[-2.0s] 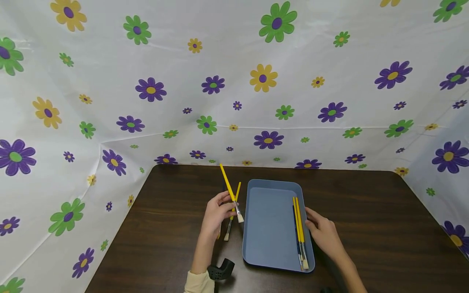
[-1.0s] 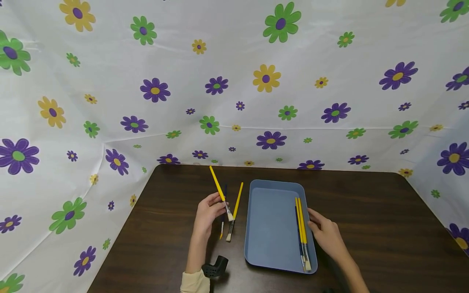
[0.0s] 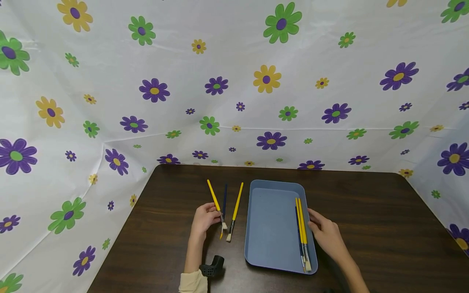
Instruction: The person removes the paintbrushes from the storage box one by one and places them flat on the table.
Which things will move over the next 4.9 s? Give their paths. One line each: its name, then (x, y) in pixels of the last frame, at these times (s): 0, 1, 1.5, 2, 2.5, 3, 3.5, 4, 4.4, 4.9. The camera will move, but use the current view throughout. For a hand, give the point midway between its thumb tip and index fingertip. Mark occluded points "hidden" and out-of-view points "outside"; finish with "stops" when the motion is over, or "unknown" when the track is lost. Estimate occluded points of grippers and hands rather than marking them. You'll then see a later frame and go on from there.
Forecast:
left hand: (221, 209) (218, 214) (217, 217) (218, 214) (224, 206) (241, 204) (252, 206) (268, 213) (275, 219) (284, 225)

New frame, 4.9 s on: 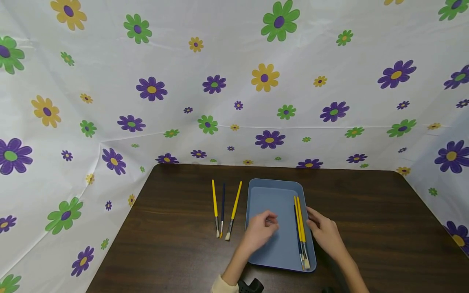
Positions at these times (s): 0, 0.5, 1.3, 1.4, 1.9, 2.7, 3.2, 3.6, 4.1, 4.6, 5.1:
left hand: (283, 224) (286, 226) (297, 234) (298, 234) (303, 236) (305, 235) (306, 235) (306, 235) (309, 237) (310, 237) (312, 240)

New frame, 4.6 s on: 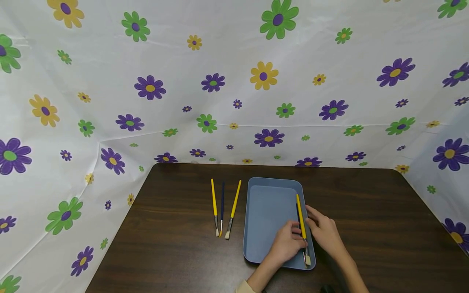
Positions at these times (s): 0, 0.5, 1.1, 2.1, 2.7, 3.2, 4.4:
wide yellow flat paintbrush: (303, 230) (303, 230) (300, 226) (280, 206) (253, 192) (246, 189) (210, 189)
left hand: (310, 235) (311, 238) (307, 234) (285, 214) (259, 199) (252, 196) (215, 196)

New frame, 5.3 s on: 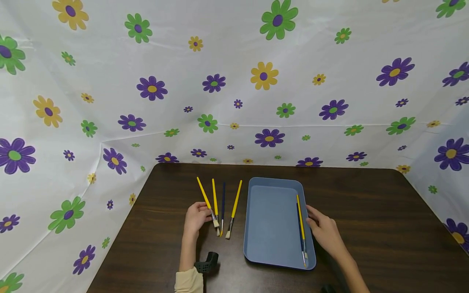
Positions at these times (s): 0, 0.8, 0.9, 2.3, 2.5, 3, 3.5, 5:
left hand: (212, 209) (212, 213) (211, 214) (222, 203) (237, 203) (253, 207) (265, 212) (291, 229)

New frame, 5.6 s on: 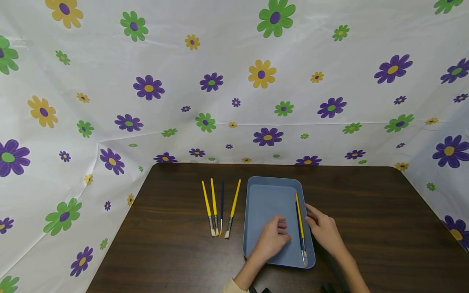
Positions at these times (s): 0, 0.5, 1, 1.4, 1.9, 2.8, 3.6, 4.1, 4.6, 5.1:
left hand: (294, 230) (297, 232) (302, 235) (306, 236) (307, 235) (308, 233) (313, 238) stops

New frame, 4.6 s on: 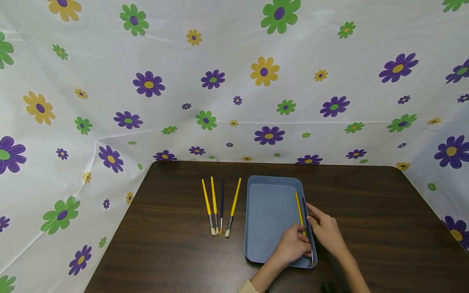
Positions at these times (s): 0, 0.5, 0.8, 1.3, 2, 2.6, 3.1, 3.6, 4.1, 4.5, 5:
thin dark blue paintbrush: (307, 230) (307, 228) (307, 229) (307, 230) (304, 229) (283, 207) (271, 204) (253, 199) (239, 191) (230, 190) (213, 199)
left hand: (316, 240) (315, 240) (316, 238) (317, 241) (314, 241) (294, 222) (279, 213) (260, 206) (247, 203) (236, 202) (216, 201)

